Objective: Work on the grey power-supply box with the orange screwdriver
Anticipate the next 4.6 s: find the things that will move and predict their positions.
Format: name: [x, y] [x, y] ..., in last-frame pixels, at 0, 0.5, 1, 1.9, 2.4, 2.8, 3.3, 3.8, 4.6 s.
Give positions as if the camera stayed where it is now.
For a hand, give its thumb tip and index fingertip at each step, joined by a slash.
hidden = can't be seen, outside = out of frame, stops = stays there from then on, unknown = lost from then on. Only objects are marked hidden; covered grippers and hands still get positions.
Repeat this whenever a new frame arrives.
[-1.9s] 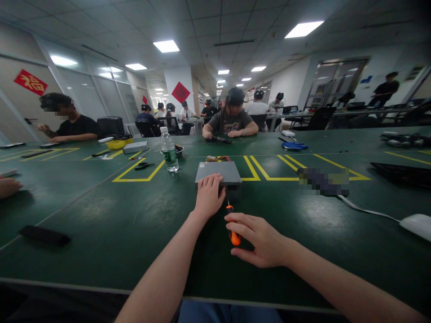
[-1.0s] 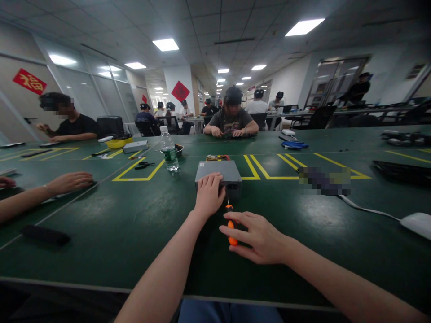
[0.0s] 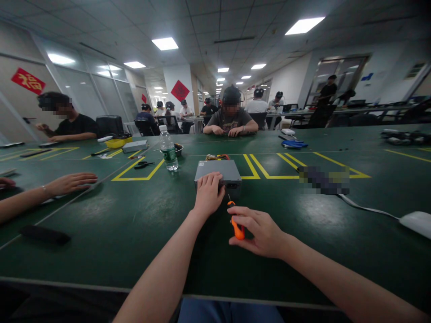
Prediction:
orange and black screwdriver: [234, 217] [249, 212] [253, 209] [243, 218] [242, 217] [248, 215] [254, 212] stops
right hand: [233, 244]/[230, 224] [249, 229]/[243, 217] [254, 224]/[245, 215] [244, 248]/[235, 225] [242, 248]/[237, 224] [246, 235]/[246, 223] [250, 221]/[250, 220] [251, 213]/[255, 215] [250, 218]/[247, 211]

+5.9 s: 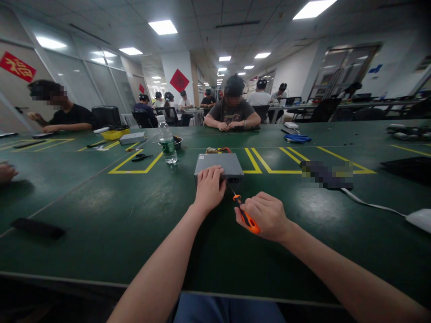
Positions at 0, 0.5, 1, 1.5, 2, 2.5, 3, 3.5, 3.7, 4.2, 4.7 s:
right hand: [239, 209]/[244, 214] [238, 208]/[242, 212] [231, 228]/[229, 208] [238, 234]/[231, 222] [236, 229]/[231, 219] [237, 228]/[230, 220] [242, 220]/[233, 213] [239, 212]/[241, 211] [233, 221]/[236, 212] [236, 222]/[237, 213] [240, 213]/[238, 211]

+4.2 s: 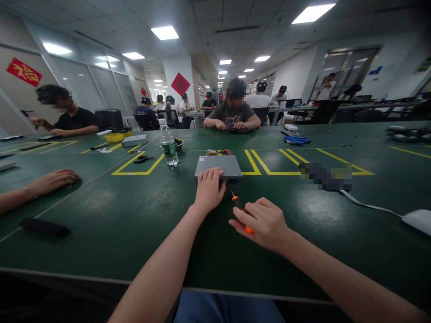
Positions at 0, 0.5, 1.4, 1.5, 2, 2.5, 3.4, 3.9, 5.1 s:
orange and black screwdriver: [240, 209] [239, 211] [245, 207] [254, 210] [257, 206] [251, 212] [250, 209] stops
right hand: [234, 221]/[235, 212] [239, 212]/[236, 210] [242, 209]/[247, 215] [248, 209]/[253, 215] [252, 207]/[256, 213] [244, 220]/[250, 214] [252, 220]/[246, 212] [251, 225]/[249, 214] [252, 227]/[245, 215]

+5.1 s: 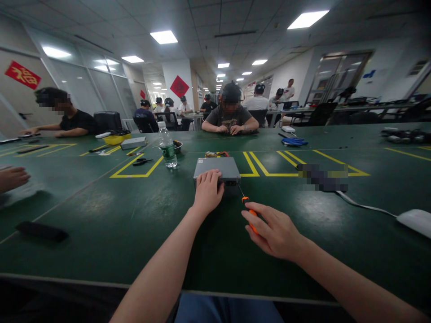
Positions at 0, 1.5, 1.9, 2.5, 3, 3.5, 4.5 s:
orange and black screwdriver: [249, 209] [245, 213] [247, 214] [249, 214] [254, 210] [240, 212] [237, 213]
right hand: [249, 228]/[243, 216] [244, 235]/[239, 217] [245, 230]/[242, 219] [245, 222]/[247, 217] [249, 212]/[255, 217] [238, 215]/[245, 219] [232, 216]/[232, 214]

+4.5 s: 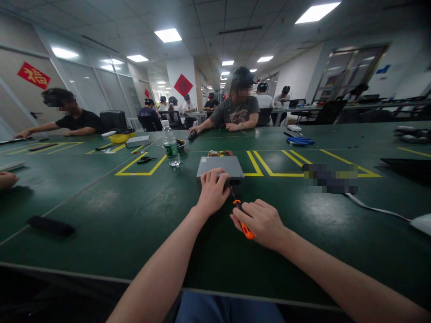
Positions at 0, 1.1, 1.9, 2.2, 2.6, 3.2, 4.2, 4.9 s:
orange and black screwdriver: [240, 213] [237, 208] [234, 211] [234, 212] [235, 213] [236, 213] [236, 213] [233, 217]
left hand: [229, 188]/[230, 178] [230, 186]/[231, 188] [224, 183]/[227, 172] stops
right hand: [235, 216]/[235, 214] [236, 234]/[233, 219] [234, 237]/[228, 220] [232, 243]/[231, 221] [230, 241]/[231, 222] [231, 240]/[233, 222] [234, 238]/[229, 223] [228, 246]/[230, 226]

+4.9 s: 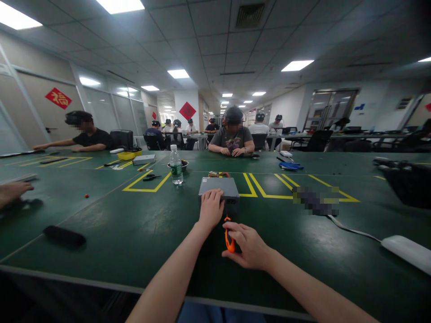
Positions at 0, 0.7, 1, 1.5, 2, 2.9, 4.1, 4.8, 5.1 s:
orange and black screwdriver: [229, 230] [230, 239] [230, 239] [238, 230] [237, 226] [235, 225] [246, 232] [247, 225] [254, 221]
right hand: [225, 255]/[227, 237] [229, 262]/[222, 246] [226, 264]/[226, 247] [240, 258]/[233, 235] [240, 252]/[233, 234] [242, 250]/[234, 235] [243, 241]/[242, 239] [245, 236]/[240, 226] [254, 228]/[253, 220]

